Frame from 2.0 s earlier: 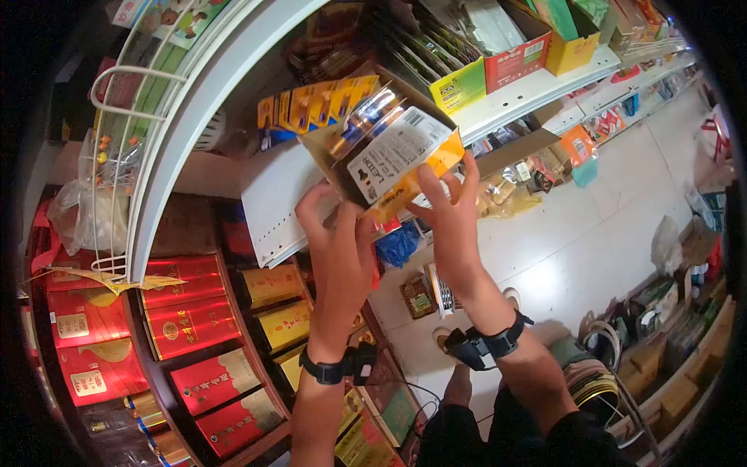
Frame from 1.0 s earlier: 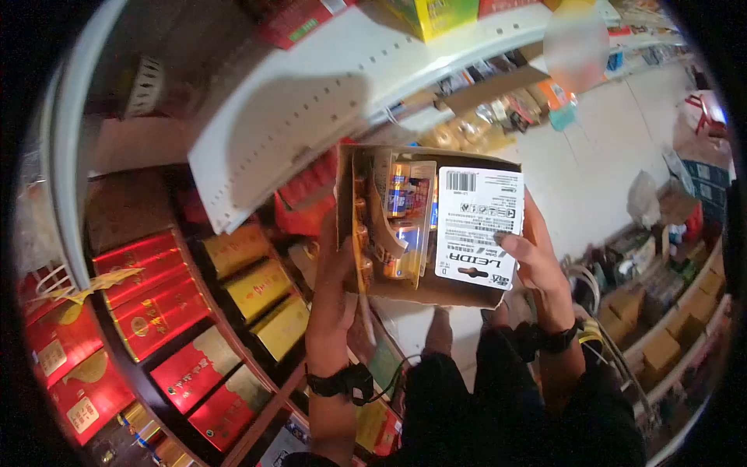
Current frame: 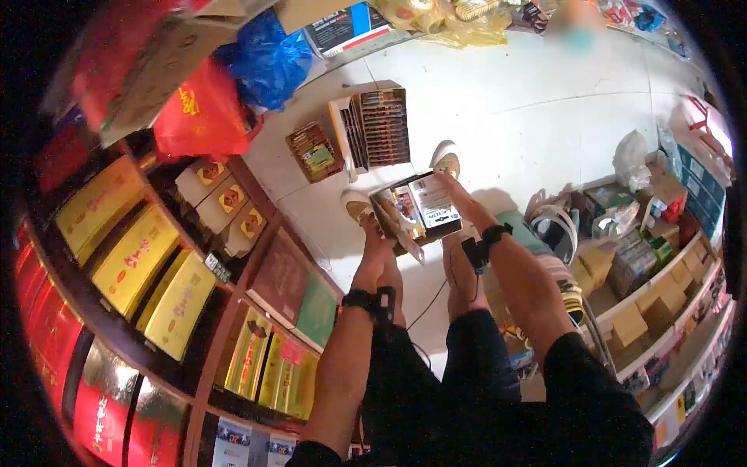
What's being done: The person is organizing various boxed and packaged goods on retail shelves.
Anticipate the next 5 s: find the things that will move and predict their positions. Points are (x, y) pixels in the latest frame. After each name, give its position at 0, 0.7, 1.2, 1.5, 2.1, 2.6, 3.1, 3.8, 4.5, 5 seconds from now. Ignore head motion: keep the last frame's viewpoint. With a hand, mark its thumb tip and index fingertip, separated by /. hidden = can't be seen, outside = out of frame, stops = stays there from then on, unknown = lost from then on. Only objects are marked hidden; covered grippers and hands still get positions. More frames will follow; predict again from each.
yellow cardboard box of large batteries: (417, 210) (440, 117) (435, 106) stops
red display box of battery cards: hidden hidden hidden hidden hidden hidden hidden hidden (99, 346) (348, 248)
left hand: (395, 240)/(378, 213) (453, 143)/(443, 136) (432, 174)/(432, 168) (372, 199)/(372, 189) unknown
right hand: (436, 170)/(428, 173) (419, 86)/(424, 86) (452, 130)/(451, 119) (470, 164)/(465, 147) unknown

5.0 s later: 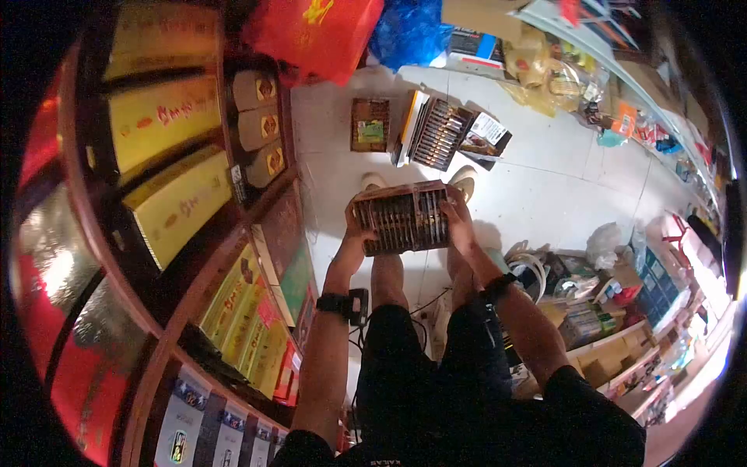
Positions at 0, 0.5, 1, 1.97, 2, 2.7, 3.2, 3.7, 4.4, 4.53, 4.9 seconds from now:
red display box of battery cards: (402, 218) (348, 183) (317, 158) (329, 154) stops
green and yellow box of battery cards: hidden hidden hidden hidden hidden hidden hidden hidden (722, 277) (661, 249) (535, 255)
left hand: (375, 239)/(362, 200) (322, 184)/(331, 179) (323, 177)/(322, 168) (373, 169)/(378, 165) (387, 165)/(390, 161) unknown
right hand: (441, 201)/(443, 185) (361, 164)/(365, 147) (313, 145)/(305, 133) (461, 162)/(458, 150) (469, 160)/(465, 147) unknown

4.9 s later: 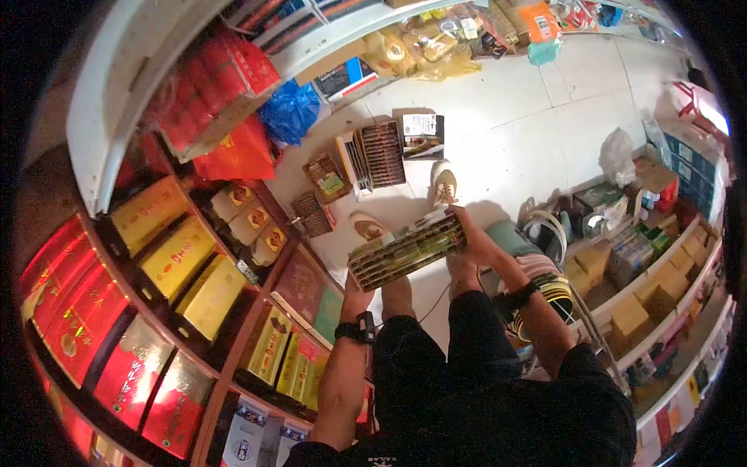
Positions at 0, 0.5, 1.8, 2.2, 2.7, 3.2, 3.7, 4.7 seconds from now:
green and yellow box of battery cards: (407, 249) (392, 194) (380, 159) stops
left hand: (359, 263)/(367, 253) (372, 219)/(383, 210) (419, 177)/(414, 186) (484, 139)/(477, 155) (524, 107)/(520, 123) unknown
right hand: (448, 250)/(447, 207) (397, 166)/(380, 160) (442, 174)/(438, 166) unknown

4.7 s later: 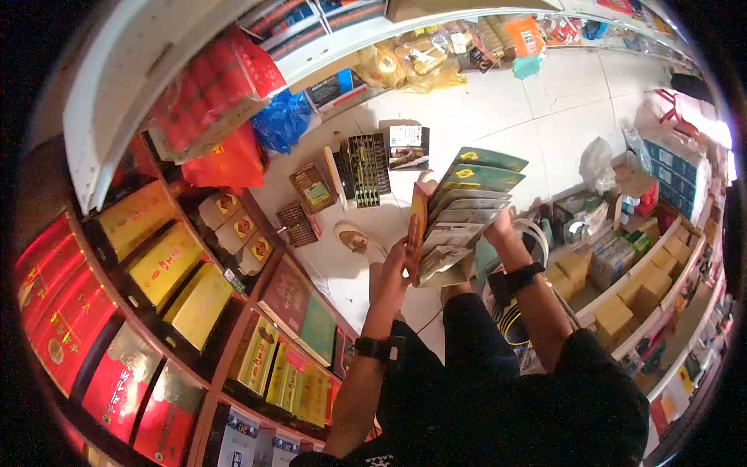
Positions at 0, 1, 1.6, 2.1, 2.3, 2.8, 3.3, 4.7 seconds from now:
red box of carded household goods: (458, 222) (434, 214) (387, 248) (353, 263) (353, 242) (326, 222) stops
left hand: (398, 246)/(410, 238) (399, 213)/(398, 215) (362, 256)/(372, 251) (335, 269)/(344, 266) (333, 255)/(341, 252) (330, 248)/(330, 246) (369, 266)/(367, 262) (546, 150)/(543, 146)
right hand: (492, 186)/(472, 184) (453, 192)/(442, 188) (393, 225)/(387, 220) (363, 251)/(356, 243) (361, 228)/(357, 218) (344, 221)/(342, 225) (376, 242)/(373, 237) unknown

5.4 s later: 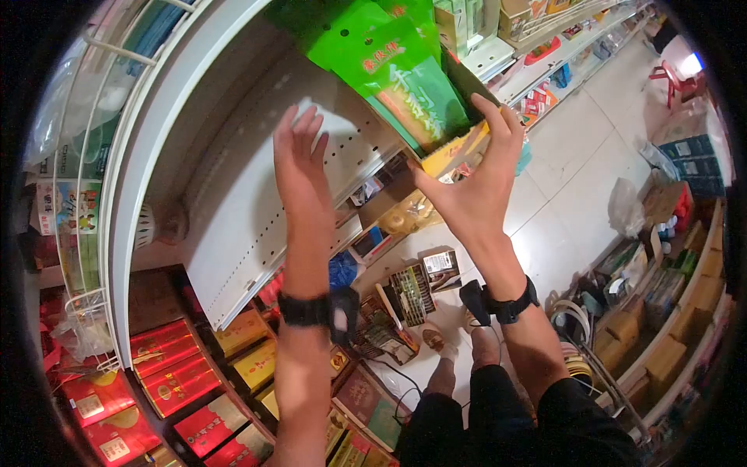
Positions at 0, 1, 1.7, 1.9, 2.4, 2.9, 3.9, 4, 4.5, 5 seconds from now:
yellow box of green snack pouches: (409, 88) (421, 103) (527, 320) (517, 358) (508, 342) (496, 284) (471, 238) stops
box of small pale green packs: (465, 21) (465, 21) (465, 21) (465, 21) (465, 21) (465, 21) (465, 21) (465, 21) (465, 21) outside
left hand: (282, 130)/(296, 111) (310, 41)/(343, 39) (373, 242)/(413, 216) (418, 304)/(439, 281) (468, 331)/(476, 311) (475, 272)/(478, 262) (433, 246)/(433, 243) (435, 261)/(435, 260) (428, 299)/(430, 291) (472, 250)/(473, 245)
right hand: (425, 163)/(481, 100) (523, 131)/(493, 115) (601, 285)/(570, 279) (585, 309)/(556, 310) (548, 321)/(534, 326) (518, 290)/(512, 290) (502, 257)/(505, 255) (507, 271)/(515, 264) (531, 263)/(537, 241) (470, 46)/(480, 15)

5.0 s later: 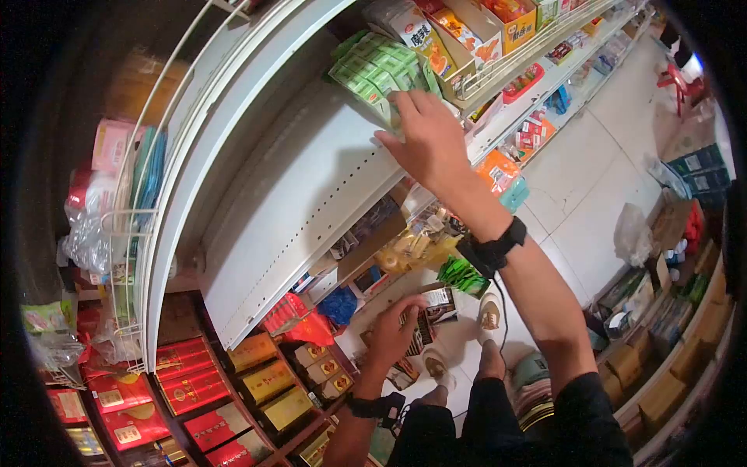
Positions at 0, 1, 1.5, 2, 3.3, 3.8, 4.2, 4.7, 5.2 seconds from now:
box of small pale green packs: (383, 76) (386, 82) (391, 83) (405, 96) (418, 173) (463, 319) (468, 317) (489, 297) (507, 292)
single green snack pouch: (343, 49) (293, 77) (262, 99) (379, 98) (398, 171) (474, 299) (473, 310) (494, 298) (516, 292)
left hand: (416, 307)/(420, 302) (343, 86)/(333, 72) (279, 118)/(279, 111) (364, 124)/(373, 108) (434, 232)/(352, 155) (458, 359)/(433, 295) (459, 315)/(452, 294) (487, 293)/(480, 283) (514, 295)/(502, 282)
right hand: (389, 136)/(392, 102) (392, 134)/(399, 125) (393, 132)/(403, 124) (399, 162)/(406, 150) (481, 204)/(475, 167) (497, 318)/(496, 315) (489, 326)/(492, 320) (506, 300)/(505, 302) (523, 287)/(524, 293)

